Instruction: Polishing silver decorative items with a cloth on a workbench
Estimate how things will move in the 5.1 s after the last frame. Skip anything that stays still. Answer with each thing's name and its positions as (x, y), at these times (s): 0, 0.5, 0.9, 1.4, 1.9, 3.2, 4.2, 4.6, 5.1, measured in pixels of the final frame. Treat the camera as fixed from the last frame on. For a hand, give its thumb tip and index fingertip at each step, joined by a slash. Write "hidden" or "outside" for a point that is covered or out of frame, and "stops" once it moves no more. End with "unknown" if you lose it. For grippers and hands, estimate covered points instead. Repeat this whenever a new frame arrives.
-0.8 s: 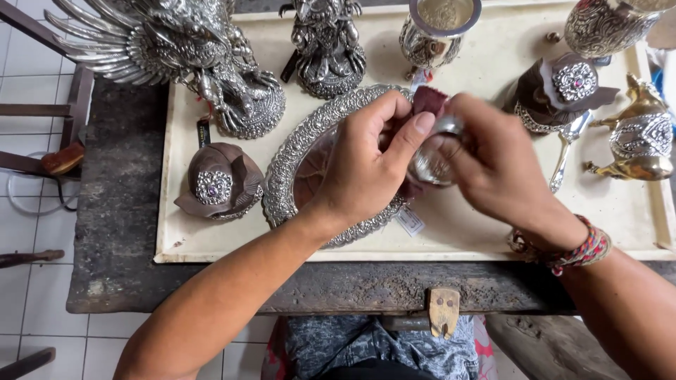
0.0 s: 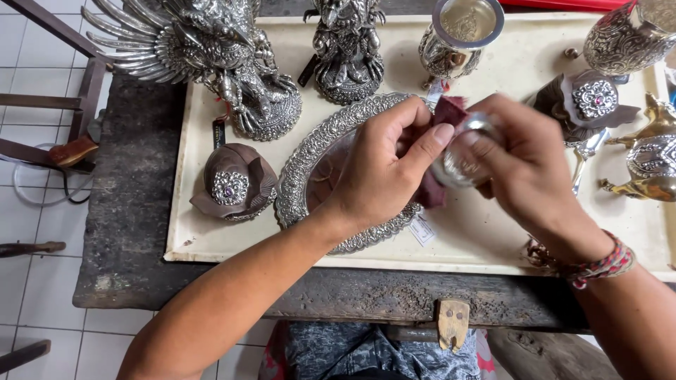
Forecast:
small round silver lid: (465, 153) (472, 111) (461, 127) (448, 148) (450, 138) (462, 137) (458, 181) (458, 137) (447, 160)
maroon polishing cloth: (446, 118) (440, 77) (462, 120) (447, 128) (436, 121) (439, 121) (457, 138) (435, 130) (450, 139)
left hand: (450, 129)/(428, 149) (424, 108)/(437, 92) (442, 122)/(450, 95) (431, 118)/(435, 119) (413, 116)/(412, 142) (424, 126)/(412, 146) (463, 138)/(444, 146) (429, 123)/(417, 139) (455, 129)/(429, 128)
right hand: (457, 136)/(455, 133) (508, 98)/(468, 97) (491, 117)/(455, 103) (460, 146)/(437, 118) (468, 145)/(448, 112) (485, 147)/(455, 103) (467, 158)/(447, 176) (479, 158)/(452, 106) (469, 144)/(435, 134)

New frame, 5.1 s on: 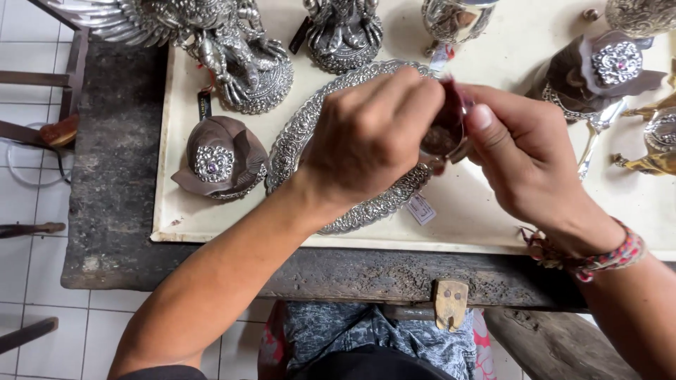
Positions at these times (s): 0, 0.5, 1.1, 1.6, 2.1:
small round silver lid: (449, 132) (451, 100) (470, 92) (466, 118) (447, 132)
maroon polishing cloth: (452, 108) (426, 96) (444, 117) (447, 102) (444, 94)
left hand: (458, 96)/(429, 96) (407, 89)/(396, 106) (433, 98)/(410, 119) (435, 97)/(416, 112) (438, 92)/(422, 103)
right hand: (472, 113)/(437, 104) (474, 106)/(442, 64) (503, 98)/(460, 60) (494, 93)/(459, 83) (475, 105)/(440, 97)

